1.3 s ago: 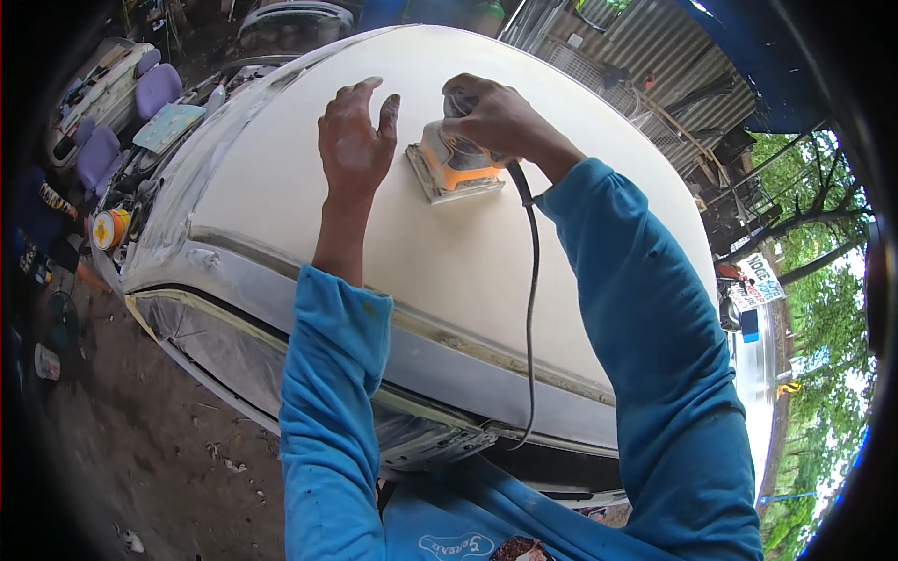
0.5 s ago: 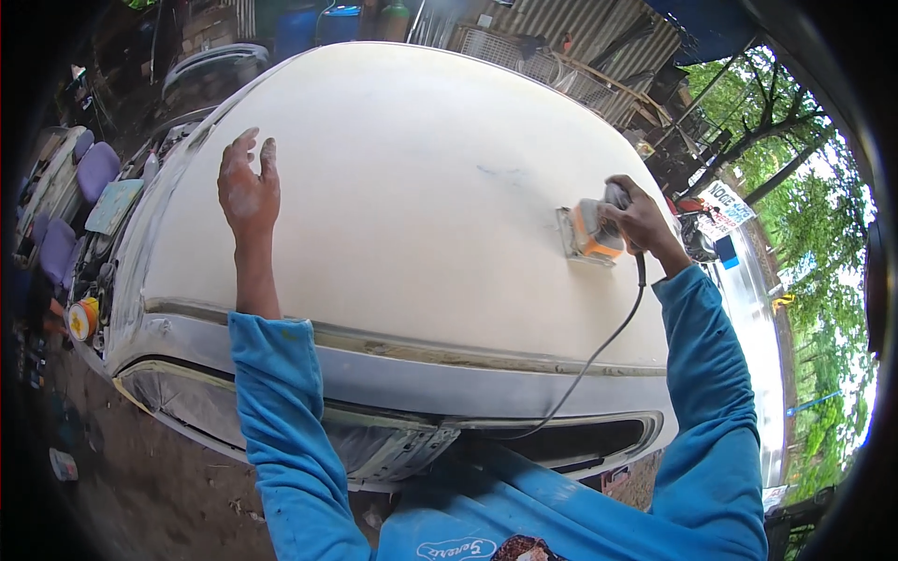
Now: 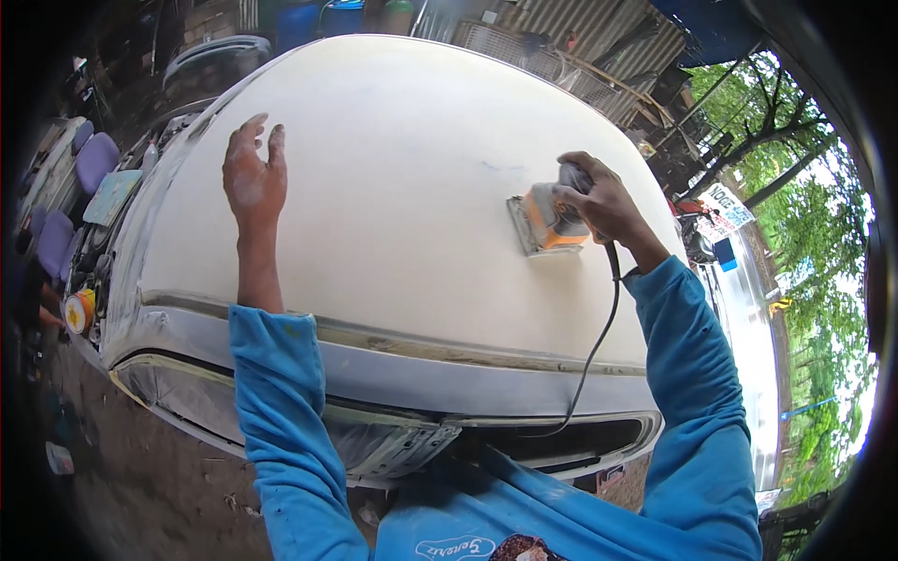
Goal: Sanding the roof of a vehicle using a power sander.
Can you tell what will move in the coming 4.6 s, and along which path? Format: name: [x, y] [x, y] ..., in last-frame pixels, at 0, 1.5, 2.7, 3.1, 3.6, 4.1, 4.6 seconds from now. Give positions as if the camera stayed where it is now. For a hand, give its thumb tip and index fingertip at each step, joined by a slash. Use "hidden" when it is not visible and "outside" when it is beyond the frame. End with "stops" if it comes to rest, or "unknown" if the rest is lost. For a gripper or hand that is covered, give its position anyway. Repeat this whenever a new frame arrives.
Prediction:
orange and grey corded power sander: [550, 217] [511, 228] [366, 137] [444, 186] [464, 186] [424, 137] [404, 124]
right hand: [559, 190]/[564, 162] [520, 217]/[509, 172] [355, 111]/[344, 81] [448, 166]/[435, 127] [472, 164]/[460, 127] [420, 111]/[410, 81] [395, 97]/[391, 70]

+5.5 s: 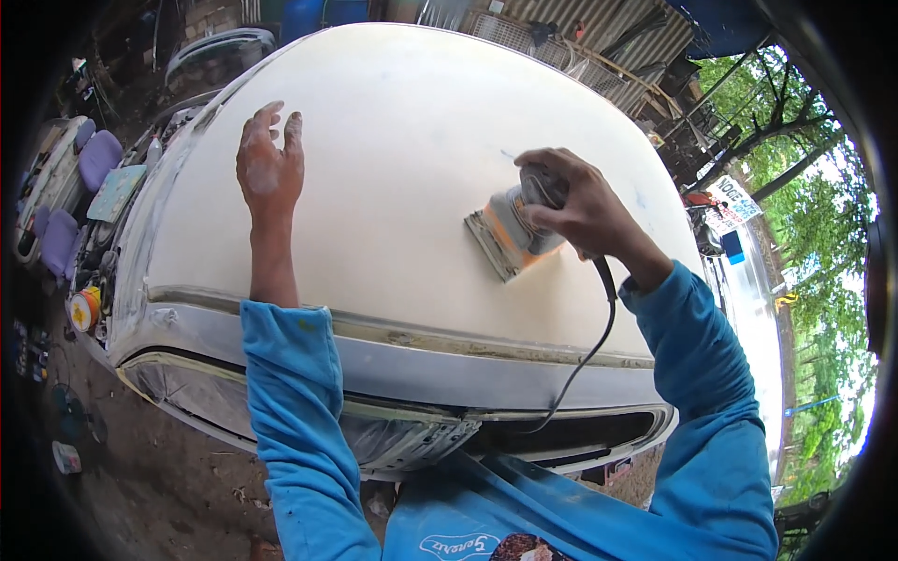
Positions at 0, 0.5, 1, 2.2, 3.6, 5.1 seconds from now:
orange and grey corded power sander: [519, 227] [478, 150] [472, 129] [460, 171] [522, 186] [613, 178]
right hand: [532, 211]/[521, 168] [476, 122]/[471, 92] [466, 99]/[462, 72] [451, 134]/[455, 104] [521, 151]/[522, 122] [615, 146]/[622, 136]

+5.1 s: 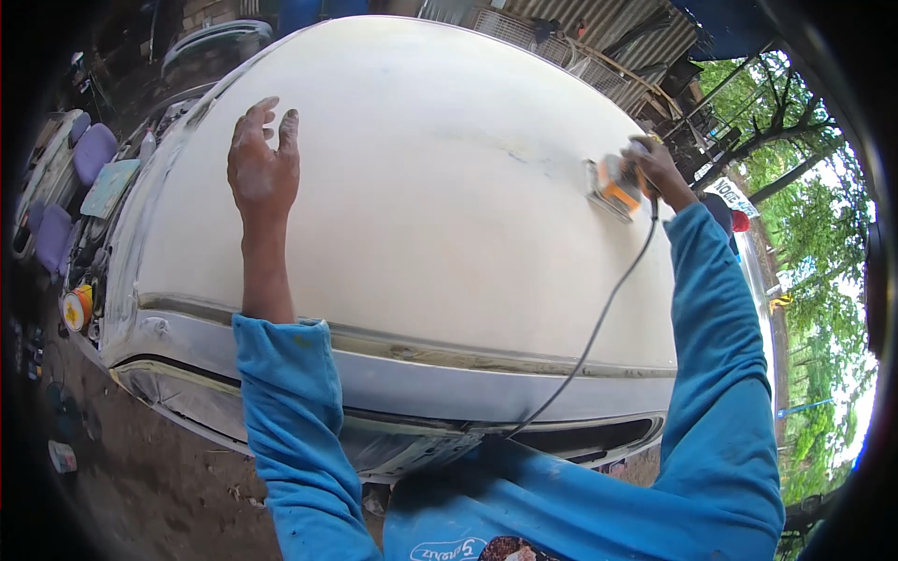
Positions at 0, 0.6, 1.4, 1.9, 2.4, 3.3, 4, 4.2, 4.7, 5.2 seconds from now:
orange and grey corded power sander: [619, 182] [592, 192] [394, 157] [512, 203] [430, 170] [384, 153] [499, 167] [443, 140] [325, 163] [512, 193]
left hand: [292, 113]/[273, 101] [295, 109]/[279, 97] [306, 112]/[292, 96] [523, 180]/[512, 120] [442, 147]/[431, 91] [392, 128]/[379, 80] [512, 146]/[504, 100] [457, 115]/[443, 72] [333, 139]/[313, 90] [521, 174]/[518, 118]
right hand: [622, 150]/[628, 139] [599, 161]/[602, 141] [374, 93]/[394, 77] [556, 161]/[535, 133] [528, 239]/[542, 198] [500, 242]/[508, 189] [568, 292]/[578, 241] [574, 294]/[582, 244] stops

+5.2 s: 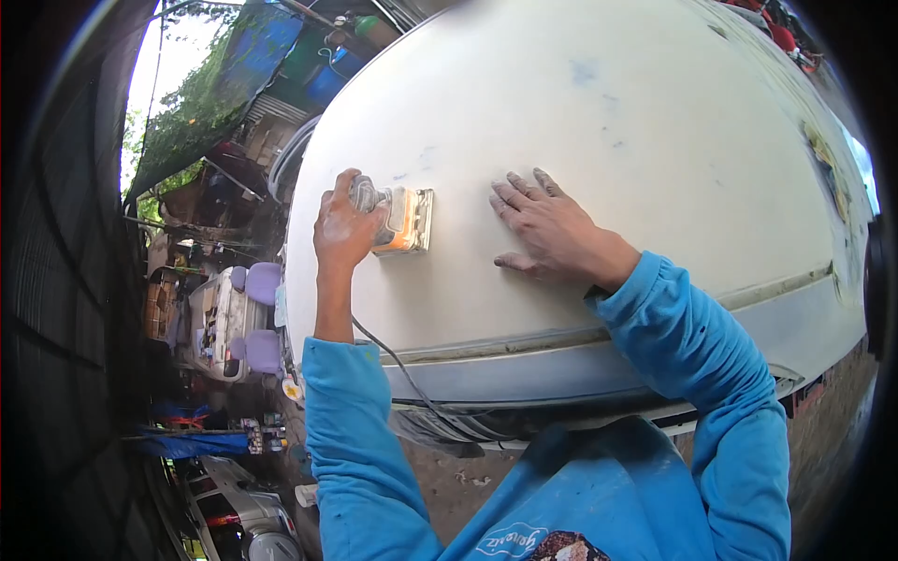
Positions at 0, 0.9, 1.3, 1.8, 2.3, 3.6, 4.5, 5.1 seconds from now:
orange and grey corded power sander: [394, 219] [328, 266] [354, 254] [412, 223] [348, 253] [421, 219] [329, 270] [410, 235]
left hand: [381, 207]/[353, 173] [315, 254]/[294, 234] [340, 250]/[315, 220] [399, 214]/[367, 175] [331, 246]/[308, 221] [408, 210]/[377, 167] [315, 257]/[293, 238] [398, 226]/[365, 186]

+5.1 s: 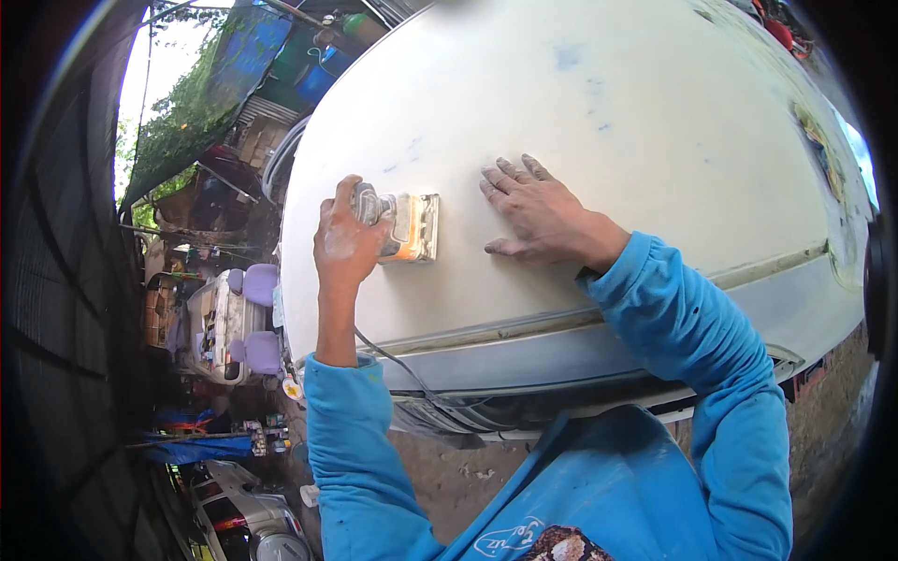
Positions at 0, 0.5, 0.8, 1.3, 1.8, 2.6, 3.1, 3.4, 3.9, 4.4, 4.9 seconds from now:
orange and grey corded power sander: [400, 226] [400, 217] [371, 230] [333, 247] [339, 235] [350, 214] [340, 271] [385, 266] [413, 241] [349, 282] [414, 248]
left hand: [387, 217]/[353, 179] [389, 209]/[356, 170] [357, 225]/[328, 192] [319, 240]/[295, 216] [324, 229]/[301, 205] [335, 205]/[310, 179] [328, 265]/[299, 242] [374, 260]/[344, 226] [395, 231]/[362, 195] [335, 272]/[306, 250] [399, 235]/[372, 198]
right hand: [496, 242]/[490, 179] [497, 245]/[493, 179] [499, 242]/[494, 180] [501, 243]/[496, 180] [499, 242]/[494, 179] [500, 244]/[495, 180] [477, 252]/[458, 222] outside outside unknown

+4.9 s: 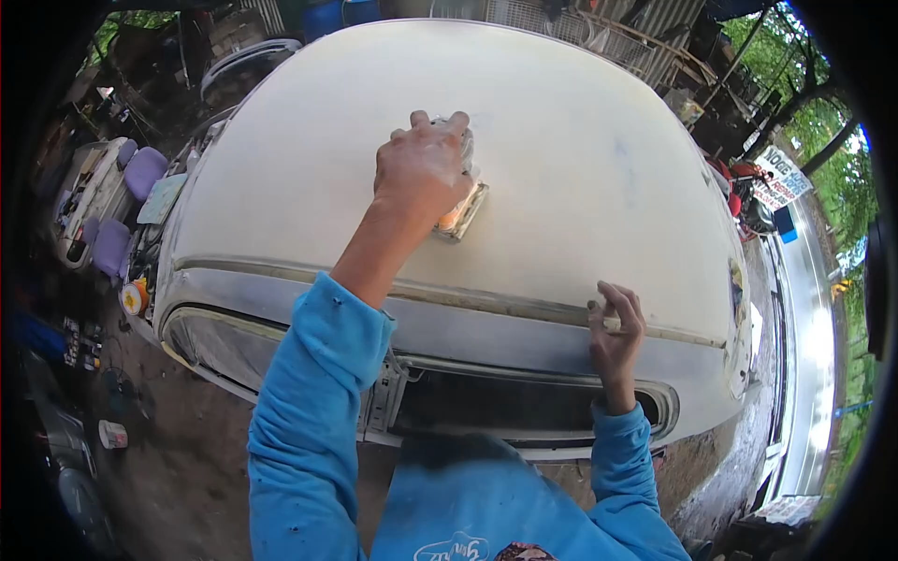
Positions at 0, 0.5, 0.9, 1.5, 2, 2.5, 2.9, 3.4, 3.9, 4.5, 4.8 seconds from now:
orange and grey corded power sander: [457, 194] [339, 177] [350, 181] [430, 201] [310, 209] [461, 246] [506, 251] [442, 238] [459, 252] [465, 233] [435, 241]
left hand: [455, 174]/[451, 126] [336, 156]/[322, 115] [345, 160]/[331, 116] [423, 179]/[423, 125] [299, 191]/[285, 145] [450, 236]/[454, 168] [499, 243]/[510, 178] [428, 228]/[431, 161] [443, 243]/[453, 175] [451, 214]/[460, 152] [426, 228]/[430, 163]
right hand: [598, 308]/[602, 282] [585, 311]/[592, 286] [582, 309]/[588, 286] stops

